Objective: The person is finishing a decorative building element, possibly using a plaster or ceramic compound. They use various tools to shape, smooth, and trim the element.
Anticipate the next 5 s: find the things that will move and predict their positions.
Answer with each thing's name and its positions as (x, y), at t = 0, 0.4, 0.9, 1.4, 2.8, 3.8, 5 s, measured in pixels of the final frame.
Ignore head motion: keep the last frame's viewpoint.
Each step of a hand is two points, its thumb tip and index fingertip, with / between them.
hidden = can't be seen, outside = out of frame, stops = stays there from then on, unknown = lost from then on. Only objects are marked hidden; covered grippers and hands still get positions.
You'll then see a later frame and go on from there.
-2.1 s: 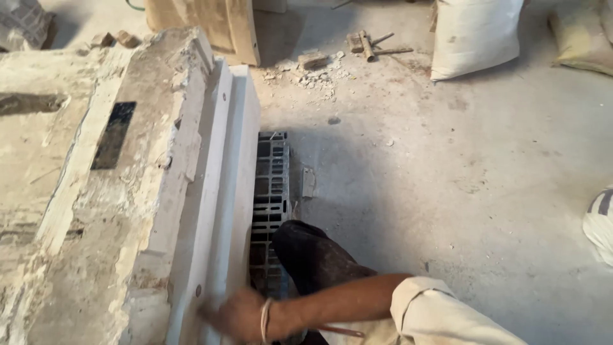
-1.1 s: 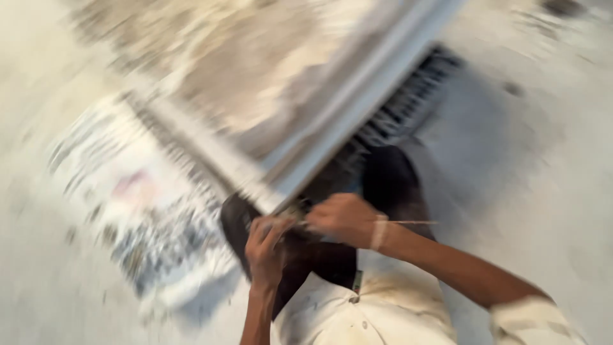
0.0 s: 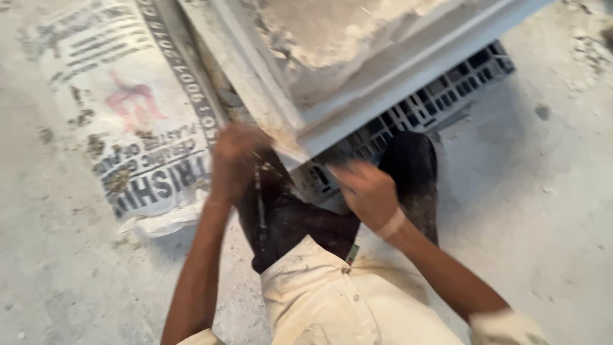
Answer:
thin orange hacksaw blade: (330, 168) (339, 181) (335, 176) (343, 167) (332, 152) stops
left hand: (256, 143)/(266, 141) (273, 160)/(279, 158) (268, 166)/(272, 163) (277, 165)/(277, 164) (267, 148)/(270, 146) (262, 139)/(266, 139) (274, 148)/(278, 147)
right hand: (334, 175)/(328, 164) (342, 184)/(338, 176) (337, 178)/(334, 171) (345, 167)/(341, 161) (337, 149)/(336, 143) (331, 151)/(329, 144) (344, 148)/(341, 144)

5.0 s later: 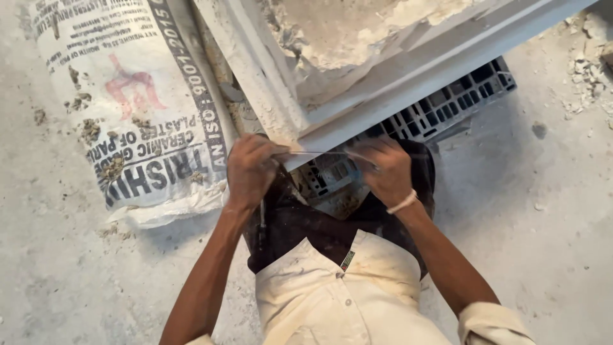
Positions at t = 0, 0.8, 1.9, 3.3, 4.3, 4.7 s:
thin orange hacksaw blade: (335, 153) (328, 136) (328, 128) (295, 138) (314, 134) (304, 139)
left hand: (276, 150)/(280, 149) (271, 177)/(279, 172) (270, 168)/(273, 160) (254, 197)/(256, 187) (259, 174)/(269, 163) (234, 149)/(244, 147)
right hand: (347, 154)/(344, 149) (338, 128)/(337, 130) (343, 115)/(336, 115) (312, 135)/(307, 132) (332, 124)/(329, 125) (314, 136)/(311, 131)

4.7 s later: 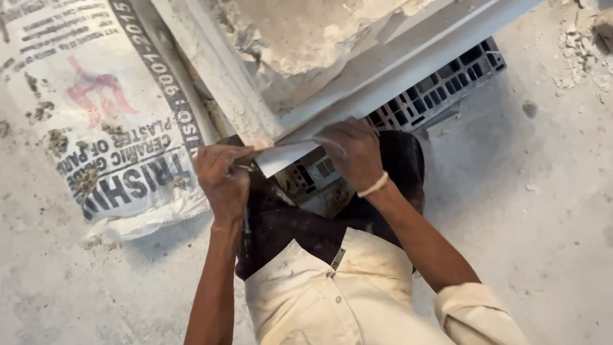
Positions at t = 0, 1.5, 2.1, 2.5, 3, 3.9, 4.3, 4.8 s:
thin orange hacksaw blade: (311, 142) (336, 183) (307, 149) (300, 148) (318, 141) (362, 119) (352, 127) (373, 196)
left hand: (243, 152)/(252, 151) (271, 155)/(274, 163) (239, 151)/(241, 150) (254, 174)/(258, 175) (267, 176)/(273, 173) (296, 166)/(303, 154) (286, 161)/(289, 152) (309, 195)/(322, 188)
right hand: (321, 140)/(319, 135) (340, 181)/(334, 177) (324, 154)/(313, 151) (323, 142)/(317, 140) (336, 129)/(330, 133) (365, 110)/(364, 115) (363, 123)/(361, 120) (374, 194)/(374, 188)

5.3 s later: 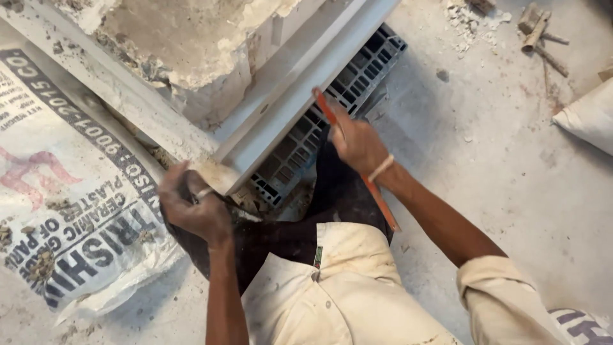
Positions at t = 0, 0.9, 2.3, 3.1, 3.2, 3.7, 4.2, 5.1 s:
thin orange hacksaw blade: (356, 159) (299, 210) (322, 141) (321, 165) (326, 158) (328, 168) (322, 161) (313, 176)
left hand: (200, 172)/(191, 167) (205, 169)/(199, 152) (201, 169)/(196, 154) (197, 164)/(192, 151) (200, 166)/(196, 152) (199, 168)/(191, 154) (203, 168)/(198, 153) (197, 168)/(191, 156)
right hand: (334, 131)/(327, 101) (273, 188)/(258, 159) (302, 123)/(295, 103) (301, 132)/(295, 116) (303, 131)/(292, 110) (302, 134)/(297, 117) (301, 133)/(289, 113) (284, 139)/(279, 118)

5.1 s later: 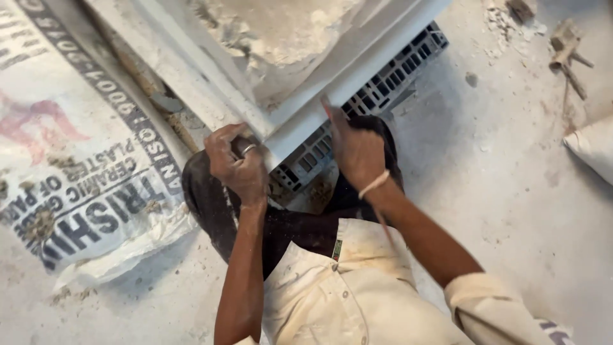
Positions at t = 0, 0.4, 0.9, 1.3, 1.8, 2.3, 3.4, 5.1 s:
thin orange hacksaw blade: (359, 172) (361, 178) (357, 205) (363, 201) (381, 153) (398, 128) (371, 160) (318, 200)
left hand: (242, 143)/(242, 130) (241, 144)/(241, 130) (260, 139)/(255, 129) (254, 141)/(251, 126) (246, 142)/(244, 130) (241, 146)/(238, 133) (240, 143)/(240, 127) (173, 121)/(181, 127)
right hand: (334, 127)/(334, 104) (332, 135)/(327, 112) (330, 166)/(322, 141) (330, 155)/(316, 126) (354, 129)/(339, 107) (368, 105)/(357, 78) (355, 118)/(352, 89) (309, 172)/(316, 132)

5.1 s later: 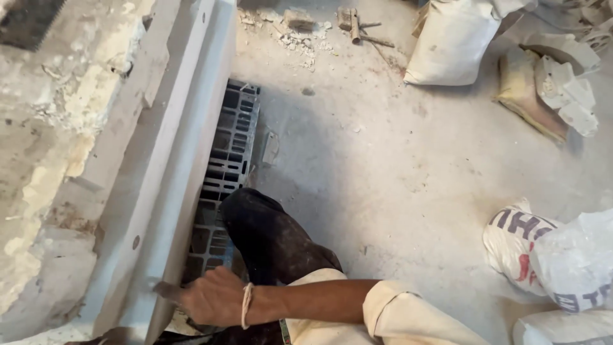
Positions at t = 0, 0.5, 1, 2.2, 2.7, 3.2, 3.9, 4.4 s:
thin orange hacksaw blade: (216, 305) (209, 288) (218, 253) (229, 269) (226, 319) (229, 293) (223, 281) (213, 263)
right hand: (189, 289)/(153, 264) (176, 282)/(141, 253) (186, 234)/(159, 205) (186, 251)/(145, 231) (188, 313)/(145, 308) (189, 280)/(147, 249) (181, 270)/(148, 240) (193, 256)/(153, 227)

